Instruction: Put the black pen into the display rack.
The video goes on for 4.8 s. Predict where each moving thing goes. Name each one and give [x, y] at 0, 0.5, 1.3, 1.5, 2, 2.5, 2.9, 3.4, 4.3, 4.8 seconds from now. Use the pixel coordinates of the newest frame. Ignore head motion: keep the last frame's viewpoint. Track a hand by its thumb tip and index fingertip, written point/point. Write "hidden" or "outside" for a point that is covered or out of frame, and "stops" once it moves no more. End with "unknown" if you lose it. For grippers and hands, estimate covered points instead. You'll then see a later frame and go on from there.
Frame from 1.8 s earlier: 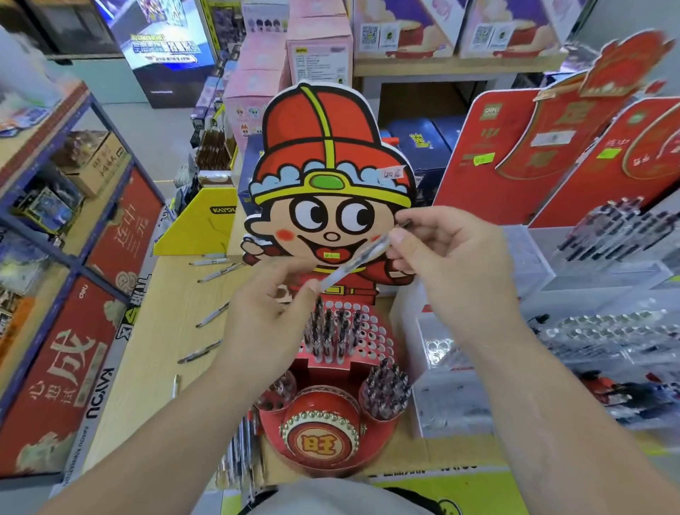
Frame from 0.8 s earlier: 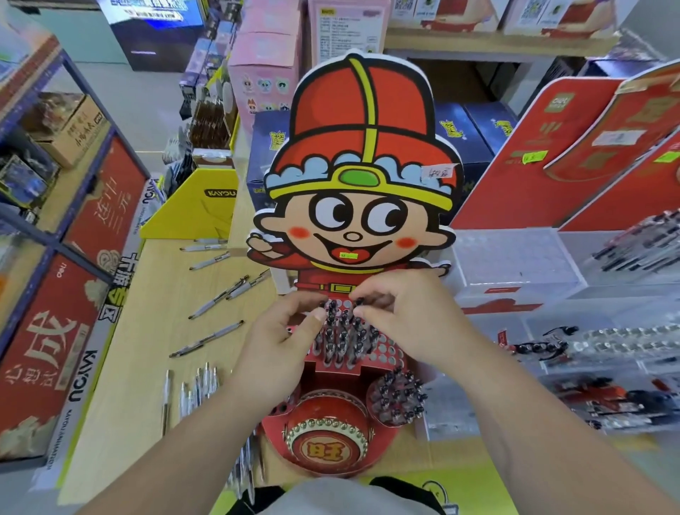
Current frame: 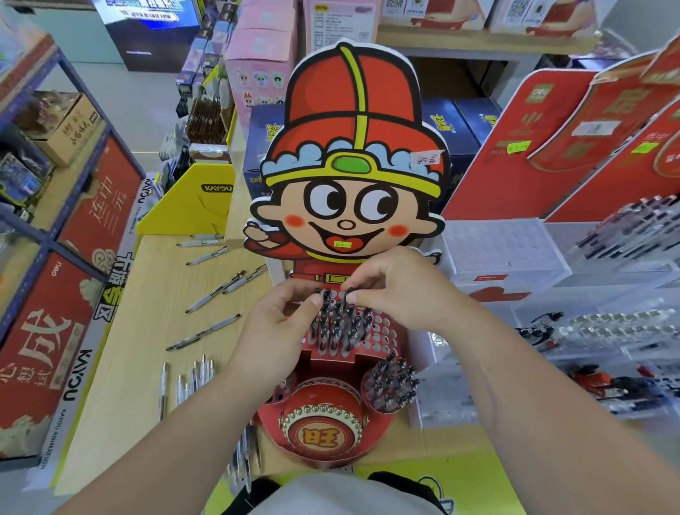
bunch of black gel pens: [219, 285] [219, 285] [219, 285] [219, 285] [219, 285] [219, 285] [222, 245] [206, 270] [200, 269] [201, 266]
left hand: [315, 293]/[325, 288] [316, 293]/[327, 286] [210, 307]/[211, 293] [140, 297]/[145, 284] [135, 292]/[142, 268] [185, 279]/[204, 254] [206, 265]/[226, 244] [199, 268]/[204, 264] [175, 279]/[201, 257] [175, 269]/[195, 252]
right hand: [345, 296]/[339, 290] [343, 298]/[335, 294] [281, 276]/[279, 267] [193, 285]/[194, 275] [159, 323]/[183, 310] [186, 305]/[224, 305] [195, 296]/[229, 288] [193, 288]/[209, 275] [234, 260]/[255, 251] [240, 246]/[267, 253]

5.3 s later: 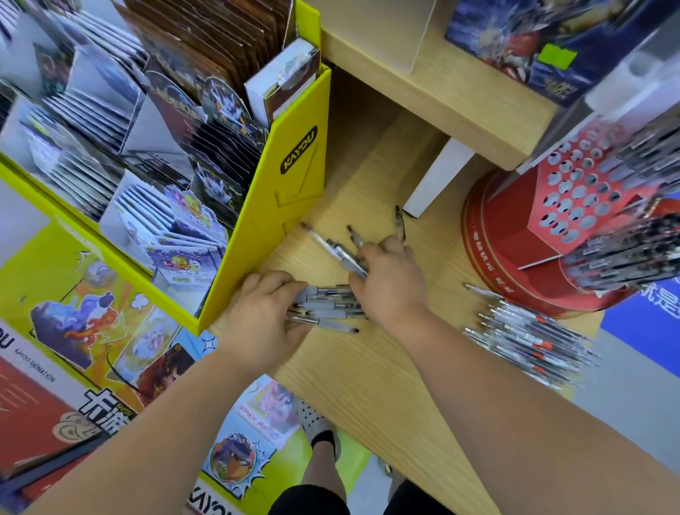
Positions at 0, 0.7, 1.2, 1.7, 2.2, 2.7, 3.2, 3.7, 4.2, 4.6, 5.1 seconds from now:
bunch of black gel pens: [331, 297] [345, 294] [351, 309] [351, 318] [346, 320] [357, 321] [360, 309] [377, 299] [441, 310] [543, 316] [635, 380]
left hand: [307, 328]/[299, 290] [332, 321]/[326, 263] [327, 321]/[305, 306] [332, 352]/[328, 333] [348, 330]/[342, 341] [353, 322]/[361, 321] [355, 309]/[368, 304] [373, 286]/[392, 286] [466, 302]/[468, 292] [598, 304]/[575, 289] outside/[677, 353]
right hand: [354, 272]/[359, 251] [336, 331]/[356, 258] [376, 307]/[384, 276] [377, 317]/[379, 295] [354, 321]/[356, 311] [366, 320]/[356, 318] [372, 308]/[362, 310] [386, 307]/[390, 325] [481, 319]/[476, 342] [630, 312]/[640, 337] outside

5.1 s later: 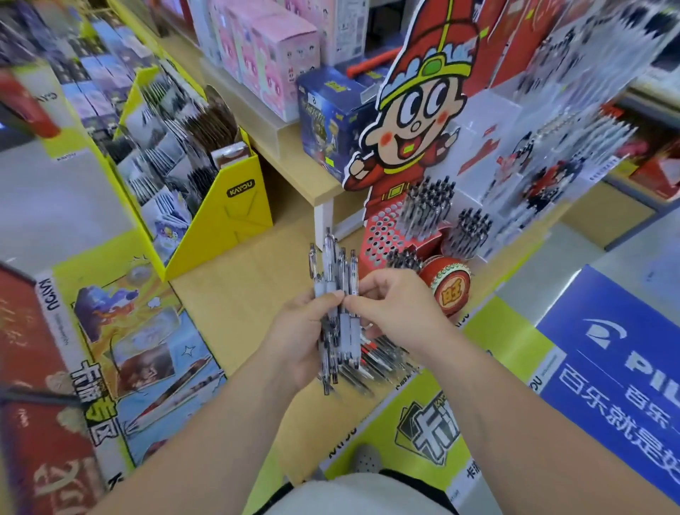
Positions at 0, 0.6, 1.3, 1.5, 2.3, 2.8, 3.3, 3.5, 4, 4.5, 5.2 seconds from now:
bunch of black gel pens: [335, 310] [326, 299] [409, 261] [406, 249] [402, 232] [391, 235] [393, 227] [394, 226] [405, 220] [405, 224] [432, 207]
black gel pen with clear barrel: [354, 308] [354, 294] [480, 213] [484, 196] [471, 130] [438, 169] [434, 181] [437, 179] [436, 189] [433, 189] hidden
black gel pen with clear barrel: hidden hidden hidden hidden hidden hidden hidden hidden hidden [411, 217] [440, 202]
left hand: [341, 297]/[348, 293] [339, 289]/[342, 280] [423, 243]/[408, 247] [416, 230]/[406, 231] [404, 214]/[399, 211] [390, 215]/[383, 218] [390, 209]/[387, 210] [392, 209]/[389, 211] [403, 203]/[399, 199] [406, 209]/[403, 207] [450, 185]/[422, 186]
right hand: [344, 299]/[351, 296] [346, 284]/[348, 257] [474, 196]/[467, 194] [480, 178]/[477, 181] [470, 113]/[466, 109] [437, 163]/[431, 162] [435, 174]/[425, 172] [437, 167]/[425, 171] [432, 180]/[428, 180] [430, 181]/[428, 180] [426, 175]/[424, 175]

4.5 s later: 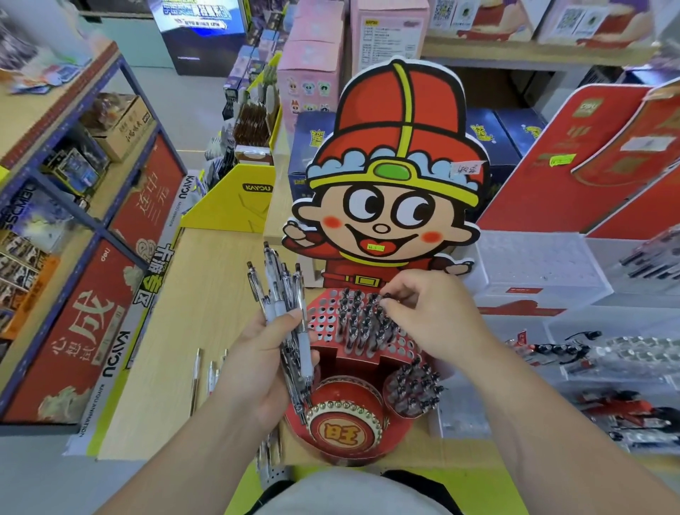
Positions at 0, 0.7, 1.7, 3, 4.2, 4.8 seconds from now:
black gel pen with clear barrel: [303, 324] [324, 334] [400, 303] hidden hidden hidden
black gel pen with clear barrel: hidden hidden hidden [315, 317] [357, 280] [355, 282]
left hand: [303, 312]/[305, 307] [328, 326]/[325, 302] [321, 315]/[321, 307] [322, 327]/[319, 302] [308, 315]/[304, 301] [305, 313]/[302, 292]
right hand: [381, 300]/[378, 297] [331, 293]/[335, 291] [400, 298]/[407, 289] [351, 277]/[351, 272] [358, 273]/[361, 265] [355, 277]/[359, 267]

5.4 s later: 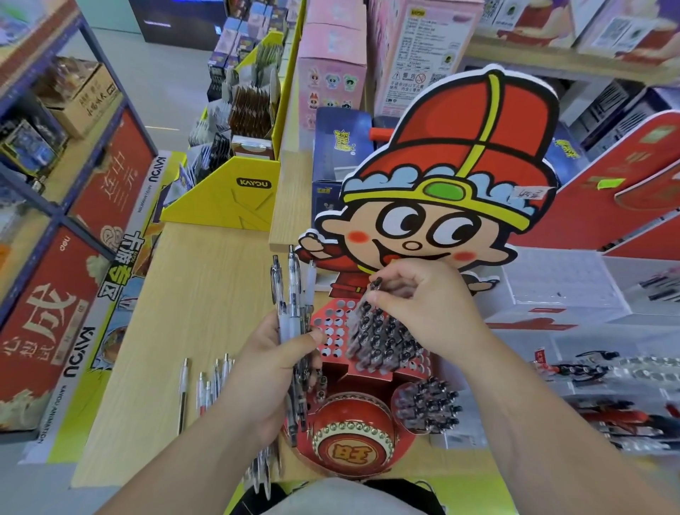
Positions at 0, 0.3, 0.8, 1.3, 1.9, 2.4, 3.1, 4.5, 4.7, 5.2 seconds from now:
bunch of black gel pens: [293, 336] [294, 335] [291, 342] [298, 348] [304, 357] [307, 340] [313, 348] [288, 333] [287, 330] [292, 334]
black gel pen with clear barrel: [367, 299] [360, 305] [356, 309] [357, 314] hidden hidden hidden hidden hidden hidden
black gel pen with clear barrel: hidden hidden hidden [317, 313] [331, 328] [391, 305] [401, 318] [376, 302] [376, 304] [369, 310]
left hand: [324, 332]/[320, 311] [324, 332]/[321, 311] [319, 338]/[318, 319] [335, 349]/[329, 325] [351, 368]/[343, 340] [341, 341]/[339, 326] [345, 334]/[336, 349] [311, 318]/[313, 325] [309, 315]/[312, 322] [316, 318]/[318, 326]
right hand: [367, 295]/[370, 283] [359, 294]/[358, 290] [359, 290]/[356, 294] [356, 293]/[352, 294] [342, 288]/[346, 289] [425, 288]/[429, 284] [406, 332]/[389, 294] [370, 298]/[379, 294] [372, 297]/[375, 296] [371, 290]/[369, 291]

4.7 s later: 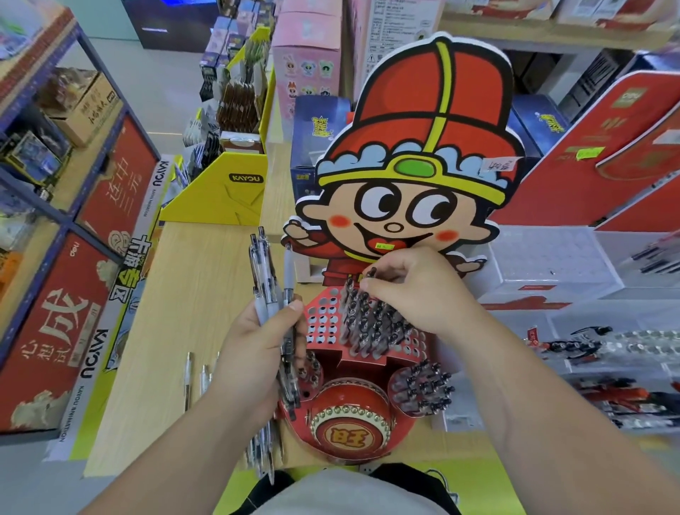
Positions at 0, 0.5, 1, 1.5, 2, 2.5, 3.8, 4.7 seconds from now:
bunch of black gel pens: [275, 316] [280, 320] [279, 321] [288, 335] [313, 336] [295, 328] stops
black gel pen with clear barrel: [289, 297] [294, 300] [294, 302] [307, 312] [377, 290] [376, 332] [434, 262] [386, 281]
left hand: [297, 301]/[299, 307] [303, 304]/[306, 311] [304, 305]/[306, 311] [322, 323]/[314, 333] [348, 332]/[346, 330] [344, 322]/[326, 333] [303, 293]/[321, 306] [300, 297]/[314, 310]
right hand: [359, 281]/[363, 280] [358, 275]/[356, 275] [359, 282]/[355, 280] [366, 262]/[366, 262] [401, 256]/[396, 259] [398, 332]/[393, 328] [438, 248]/[436, 216] [389, 270]/[385, 254]

